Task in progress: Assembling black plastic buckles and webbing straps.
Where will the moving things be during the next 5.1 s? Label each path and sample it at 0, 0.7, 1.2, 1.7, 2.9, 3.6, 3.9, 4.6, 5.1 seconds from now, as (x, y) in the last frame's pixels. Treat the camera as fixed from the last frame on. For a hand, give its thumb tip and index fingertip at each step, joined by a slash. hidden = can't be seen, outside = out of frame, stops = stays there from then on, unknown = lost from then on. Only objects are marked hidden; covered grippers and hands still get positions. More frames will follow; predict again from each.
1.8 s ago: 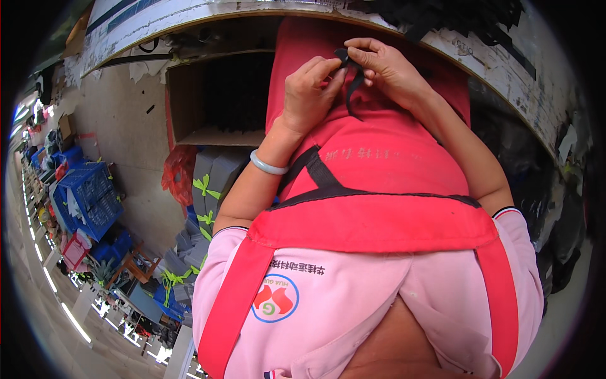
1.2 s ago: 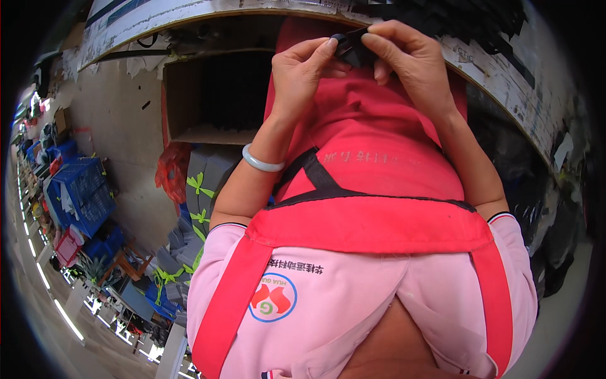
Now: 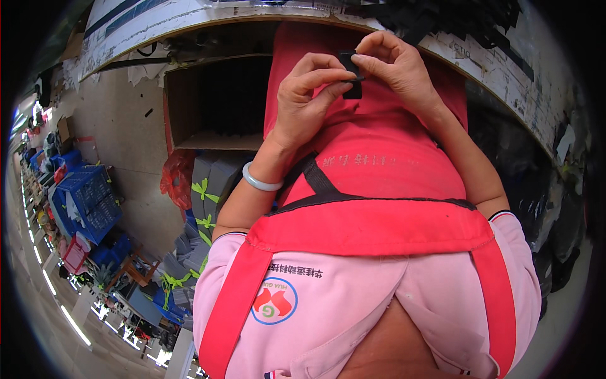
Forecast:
handful of black plastic buckles: hidden hidden hidden outside outside outside (322, 5) (332, 45) (322, 34)
black webbing strap: hidden hidden hidden (344, 80) (380, 4) (374, 3) (389, 20) (402, 39) (390, 52)
black plastic buckle: hidden hidden hidden hidden hidden outside outside (344, 8) (347, 12)
left hand: (347, 88)/(352, 77) (264, 52)/(260, 37) outside outside outside outside outside (342, 15)/(350, 15) (349, 27)/(346, 14)
right hand: (358, 58)/(358, 54) (391, 76)/(388, 69) (373, 74)/(371, 67) (358, 88)/(355, 82) outside outside outside outside (370, 12)/(364, 28)

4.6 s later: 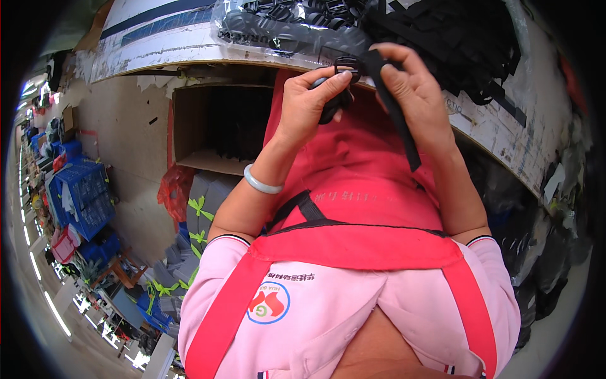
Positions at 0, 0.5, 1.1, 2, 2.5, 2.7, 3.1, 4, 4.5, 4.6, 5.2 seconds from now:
handful of black plastic buckles: (331, 104) (324, 92) (325, 121) (329, 125) (323, 127) (325, 135) (323, 150) (333, 171) (322, 171) (321, 167) (319, 161)
black webbing strap: (394, 109) (382, 116) (360, 112) (360, 130) (357, 132) (362, 157) (363, 166) (356, 128) (332, 132) (326, 120) hidden
black plastic buckle: (347, 67) (348, 74) (347, 88) (357, 106) (355, 114) (358, 133) (356, 139) (353, 110) (320, 117) (317, 98) hidden
left hand: (344, 76)/(352, 74) (349, 86)/(348, 73) (335, 89)/(346, 88) (350, 110)/(351, 100) (343, 121)/(345, 111) (350, 145)/(356, 134) (350, 165)/(358, 153) (356, 172)/(360, 168) (338, 151)/(342, 148) (339, 153)/(343, 144) (333, 144)/(326, 110)
right hand: (385, 69)/(374, 58) (370, 78)/(361, 93) (358, 98)/(353, 89) (362, 117)/(370, 131) (369, 108)/(363, 117) (367, 127)/(363, 133) (365, 132)/(364, 137) (359, 111)/(363, 110) (329, 118)/(333, 111) (324, 102)/(327, 96) (333, 122)/(332, 125)

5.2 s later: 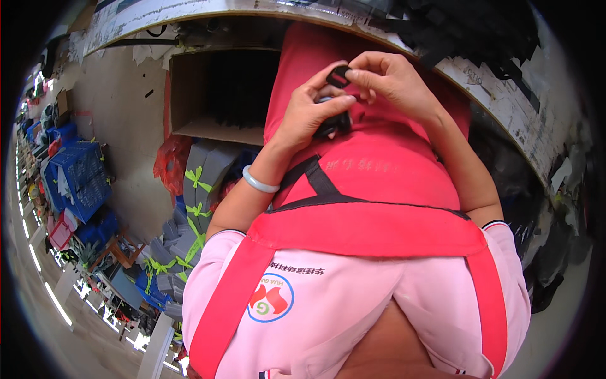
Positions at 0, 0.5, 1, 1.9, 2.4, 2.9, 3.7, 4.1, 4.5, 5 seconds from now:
handful of black plastic buckles: (333, 120) (333, 104) (335, 100) (346, 88) (347, 82) (347, 81) (350, 79) (340, 80) (347, 96) (338, 82)
black plastic buckle: (338, 77) (350, 66) (354, 69) (374, 65) (379, 66) (374, 66) (374, 66) (372, 65) (371, 59) (376, 67)
black webbing strap: hidden hidden hidden (411, 116) (411, 112) (406, 111) (404, 106) (397, 107) (383, 75) (375, 79)
left hand: (350, 101)/(341, 68) (341, 70)/(351, 72) (341, 71)/(349, 77) (369, 74)/(371, 74) (371, 76)/(370, 70) (364, 75)/(364, 65) (364, 74)/(364, 64) (362, 76)/(363, 67) (363, 64)/(367, 65) (365, 76)/(370, 62)
right hand: (351, 78)/(349, 81) (401, 83)/(397, 70) (438, 52)/(424, 37) (393, 76)/(392, 89) (394, 71)/(391, 85) (387, 70)/(386, 81) (385, 66)/(380, 73) (384, 67)/(372, 67) (397, 78)/(391, 70) (387, 70)/(381, 70)

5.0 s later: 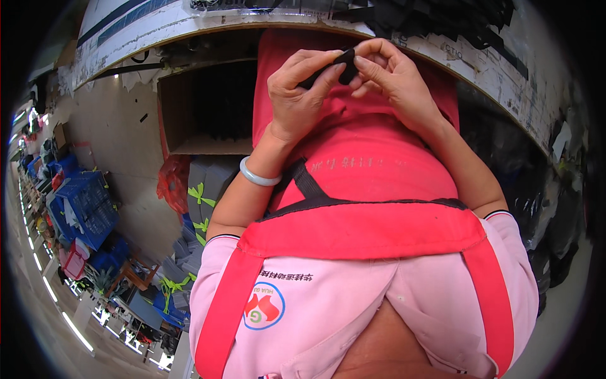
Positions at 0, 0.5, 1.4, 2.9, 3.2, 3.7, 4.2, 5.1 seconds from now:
handful of black plastic buckles: (311, 80) (323, 95) (309, 114) (323, 105) (323, 99) (317, 81) (318, 89) (309, 79)
black webbing strap: (347, 70) (358, 84) hidden hidden hidden hidden hidden hidden
black plastic buckle: hidden hidden (318, 94) (343, 71) (340, 59) (345, 56) (342, 54) (344, 58)
black webbing strap: hidden hidden hidden hidden (404, 101) (384, 92) (378, 89) (348, 73)
left hand: (338, 70)/(339, 54) (351, 103)/(362, 92) (304, 74)/(312, 63) (338, 74)/(345, 75) (335, 67)/(342, 64) (343, 70)/(342, 60) (331, 67)/(335, 58) (340, 70)/(338, 59)
right hand: (357, 59)/(353, 60) (364, 64)/(361, 67) (325, 90)/(328, 92) (400, 24)/(393, 13) (386, 57)/(380, 44) (362, 55)/(357, 67) (356, 51)/(345, 53) (361, 49)/(354, 46)

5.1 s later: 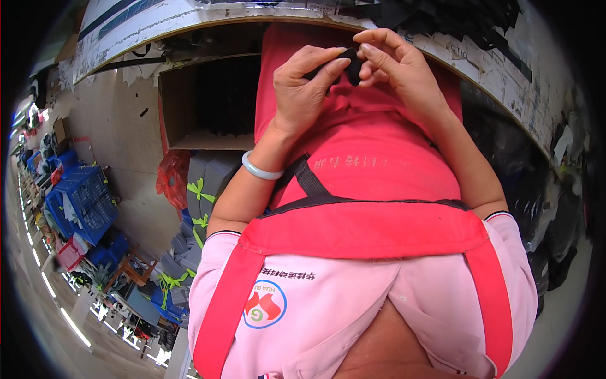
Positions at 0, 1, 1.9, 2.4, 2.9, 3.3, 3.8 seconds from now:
handful of black plastic buckles: (313, 74) (330, 116) (323, 109) (323, 101) (328, 91) (321, 78) (322, 98)
black plastic buckle: hidden hidden (332, 67) (335, 65) (343, 55) stops
black webbing strap: hidden hidden hidden hidden (380, 106) (384, 93) (371, 89)
left hand: (344, 66)/(342, 54) (343, 90)/(347, 78) (334, 77)/(338, 70) (329, 64)/(338, 74) (341, 64)/(346, 63) (339, 67)/(339, 59) (331, 61)/(340, 57)
right hand: (366, 45)/(359, 41) (361, 46)/(363, 45) (348, 74)/(347, 75) (398, 19)/(394, 8) (356, 70)/(355, 81) (357, 53)/(355, 68) (354, 60)/(348, 55)

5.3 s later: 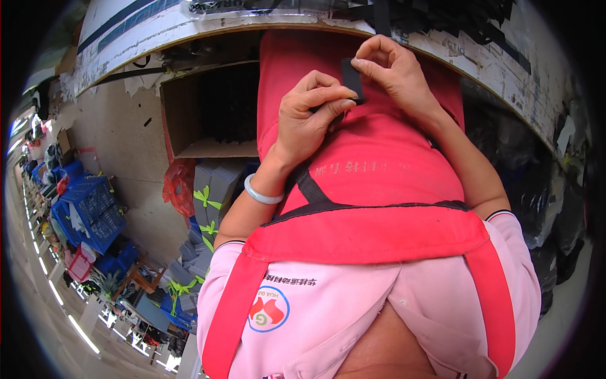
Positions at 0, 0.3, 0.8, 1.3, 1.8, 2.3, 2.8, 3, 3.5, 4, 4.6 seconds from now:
handful of black plastic buckles: (320, 109) (320, 130) (325, 117) (320, 117) (320, 105) (322, 93) (317, 82) (316, 84) (320, 93) (322, 98) (328, 101)
black webbing strap: (352, 82) (266, 73) hidden hidden hidden hidden hidden hidden hidden hidden hidden
black plastic buckle: hidden hidden hidden (334, 89) (327, 69) (337, 59) (339, 57) (340, 60) (342, 59) (337, 54) (340, 63)
black webbing strap: hidden hidden hidden hidden (375, 20) (376, 106) (384, 95) (384, 93) (380, 97) (364, 92) (353, 54)
left hand: (346, 101)/(350, 93) (331, 99)/(334, 77) (352, 112)/(335, 64) (338, 90)/(348, 82) (319, 65)/(333, 77) (333, 69)/(341, 67) (336, 71)/(335, 60) (335, 73)/(334, 63) (334, 73)/(339, 72) (329, 59)/(338, 57) (333, 66)/(343, 67)
right hand: (357, 62)/(358, 59) (321, 42)/(313, 30) (332, 100)/(332, 100) (346, 90)/(345, 85) (388, 17)/(370, 7) (354, 72)/(351, 74) (353, 59)/(352, 70) (353, 58)/(352, 66) (356, 54)/(342, 60) (352, 65)/(347, 57) (364, 52)/(355, 44)

